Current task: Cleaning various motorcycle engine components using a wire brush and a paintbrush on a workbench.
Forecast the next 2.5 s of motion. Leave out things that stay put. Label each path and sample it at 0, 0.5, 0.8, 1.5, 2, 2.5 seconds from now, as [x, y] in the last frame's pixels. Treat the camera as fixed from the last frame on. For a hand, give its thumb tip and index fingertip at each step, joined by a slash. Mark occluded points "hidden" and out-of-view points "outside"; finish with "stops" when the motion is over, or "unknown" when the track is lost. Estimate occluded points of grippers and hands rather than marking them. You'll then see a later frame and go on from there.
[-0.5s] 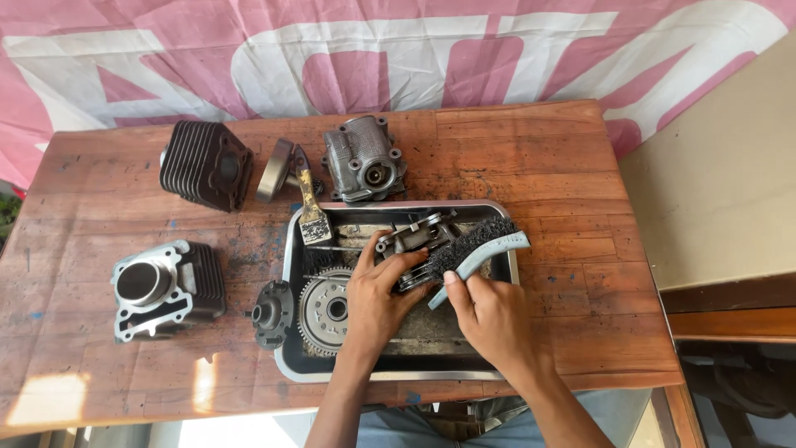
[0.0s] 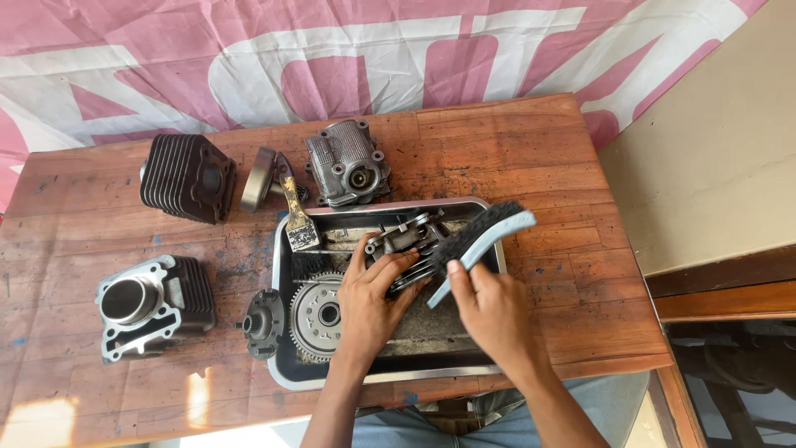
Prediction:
light blue brush with black bristles: [481, 241] [482, 234] [471, 248] [484, 236] [456, 247] [497, 225]
left hand: [426, 279]/[419, 259] [423, 277]/[418, 255] [422, 279]/[419, 257] [416, 282]/[410, 252] [406, 285]/[402, 253] [406, 286]/[405, 254]
right hand: [448, 263]/[455, 296] [455, 255]/[449, 291] [443, 270]/[436, 306] [454, 258]/[452, 298] [424, 273]/[430, 297] [473, 245]/[468, 274]

